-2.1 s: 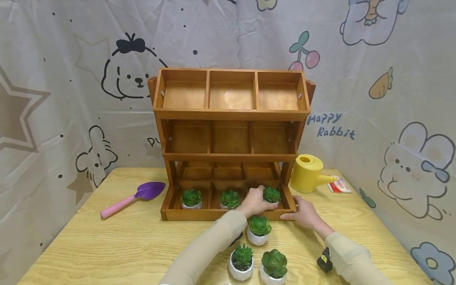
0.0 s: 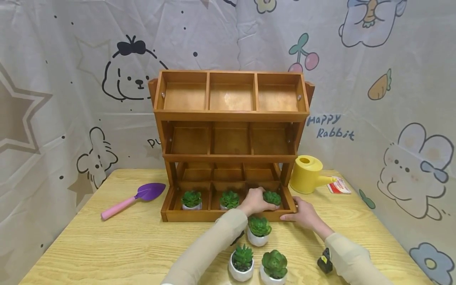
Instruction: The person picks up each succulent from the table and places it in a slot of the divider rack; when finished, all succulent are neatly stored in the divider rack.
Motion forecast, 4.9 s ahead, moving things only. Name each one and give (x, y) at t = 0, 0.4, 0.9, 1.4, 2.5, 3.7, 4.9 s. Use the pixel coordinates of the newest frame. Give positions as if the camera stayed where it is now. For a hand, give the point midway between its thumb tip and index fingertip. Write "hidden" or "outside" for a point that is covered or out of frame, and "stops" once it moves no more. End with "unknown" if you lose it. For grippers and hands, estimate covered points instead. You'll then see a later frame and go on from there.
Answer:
spiky succulent in white pot: (242, 263) (242, 263) (242, 263) (242, 263) (242, 263) (239, 262) (231, 243)
left hand: (270, 197) (270, 195) (271, 188) (259, 216) (243, 259) (241, 261) (233, 242)

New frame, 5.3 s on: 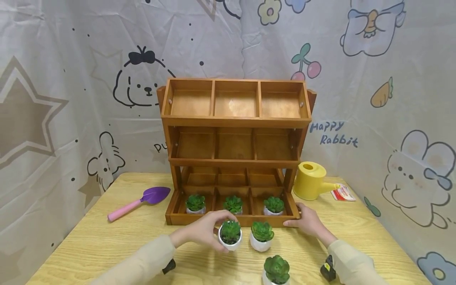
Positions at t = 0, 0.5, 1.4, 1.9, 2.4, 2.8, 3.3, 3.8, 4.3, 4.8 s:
spiky succulent in white pot: (230, 235) (223, 208) (210, 166) (201, 151) (196, 146) stops
left hand: (233, 233) (226, 209) (213, 167) (204, 152) (199, 146) stops

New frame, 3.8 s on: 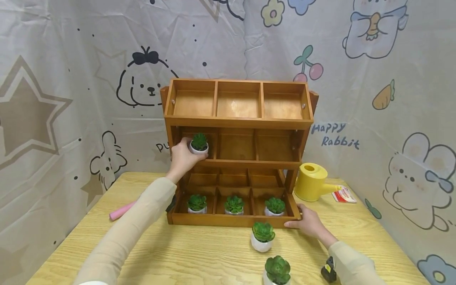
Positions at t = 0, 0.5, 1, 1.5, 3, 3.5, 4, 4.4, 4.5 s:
left hand: (201, 147) (201, 148) (200, 148) (200, 148) (202, 149) (232, 177) (263, 221) (275, 253) (275, 258)

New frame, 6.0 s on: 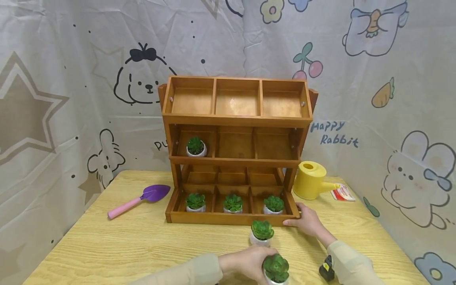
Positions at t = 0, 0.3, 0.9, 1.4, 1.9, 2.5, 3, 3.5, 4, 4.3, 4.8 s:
round-leaf succulent in white pot: (276, 270) (276, 271) (273, 272) (268, 263) (260, 232) (245, 196) (243, 177) (240, 160) (244, 146) stops
left hand: (274, 271) (273, 272) (272, 272) (269, 262) (262, 232) (249, 197) (246, 176) (244, 160) (246, 147) stops

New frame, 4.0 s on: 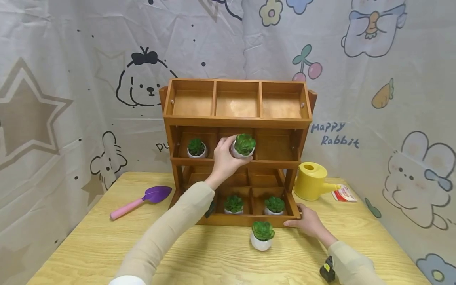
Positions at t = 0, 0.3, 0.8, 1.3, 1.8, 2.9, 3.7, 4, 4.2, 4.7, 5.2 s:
left hand: (246, 147) (245, 147) (244, 147) (243, 147) (243, 148) (241, 148) (238, 146) (237, 145) (236, 145) (241, 158) (258, 197)

